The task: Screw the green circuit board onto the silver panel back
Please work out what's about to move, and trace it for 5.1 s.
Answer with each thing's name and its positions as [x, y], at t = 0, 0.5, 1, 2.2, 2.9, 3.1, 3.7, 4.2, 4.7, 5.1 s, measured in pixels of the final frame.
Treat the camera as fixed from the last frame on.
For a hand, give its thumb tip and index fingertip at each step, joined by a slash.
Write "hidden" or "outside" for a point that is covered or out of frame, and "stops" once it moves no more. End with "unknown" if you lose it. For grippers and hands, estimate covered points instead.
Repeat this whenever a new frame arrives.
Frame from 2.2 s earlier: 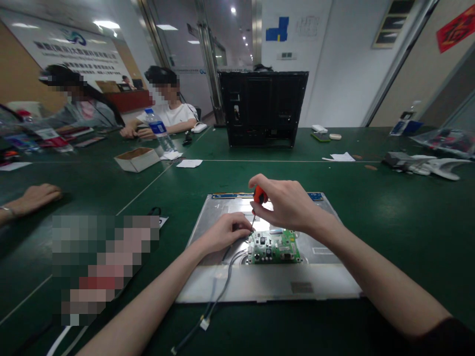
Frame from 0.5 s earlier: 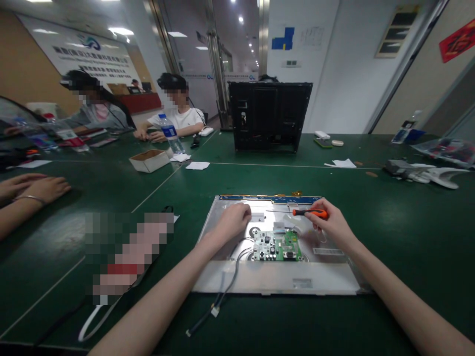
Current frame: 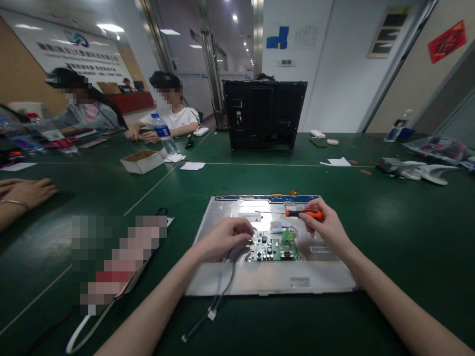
orange and black screwdriver: [298, 215] [294, 219] [292, 222] [292, 224] [286, 237] [286, 237] [259, 221] [254, 222] stops
left hand: [250, 237]/[253, 239] [253, 256]/[253, 257] [256, 261]/[254, 258] [253, 261]/[254, 261] [253, 260]/[254, 262] [253, 260]/[253, 262] [252, 260]/[254, 260] [252, 260]/[254, 260] [252, 260]/[253, 259] [253, 260]/[253, 256]
right hand: [300, 216]/[306, 213] [295, 222]/[301, 219] [293, 225]/[299, 221] [292, 207]/[294, 213] [283, 215]/[285, 227] [282, 215]/[284, 226] [249, 226]/[259, 224] [246, 228]/[254, 223] [246, 230]/[250, 222] [244, 231]/[243, 214]

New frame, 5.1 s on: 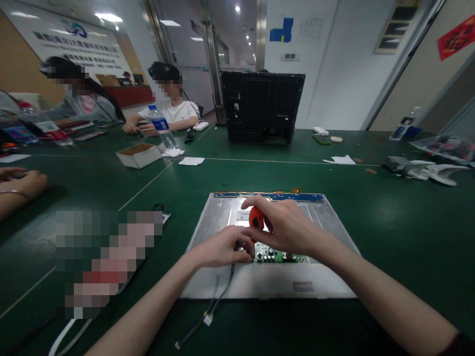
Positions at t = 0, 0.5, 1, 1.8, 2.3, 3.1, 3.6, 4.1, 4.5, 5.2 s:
orange and black screwdriver: [256, 223] [258, 227] [259, 229] [258, 229] [260, 229] [262, 232] stops
right hand: [245, 231]/[243, 213] [258, 236]/[247, 220] [259, 241]/[247, 223] [257, 238]/[246, 221] [259, 239]/[248, 223] [264, 241]/[251, 224] [261, 247]/[252, 231] [261, 245]/[254, 231] [260, 238]/[253, 225] [260, 245]/[251, 229]

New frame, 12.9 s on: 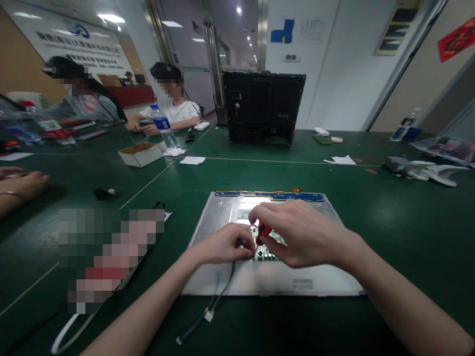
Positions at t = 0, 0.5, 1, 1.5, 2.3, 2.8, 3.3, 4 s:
right hand: [265, 240]/[258, 231] [263, 241]/[257, 234] [261, 243]/[254, 230] [263, 244]/[255, 231] [254, 233]/[262, 231] [254, 237]/[262, 228] [256, 239]/[265, 233] [260, 239]/[264, 237]

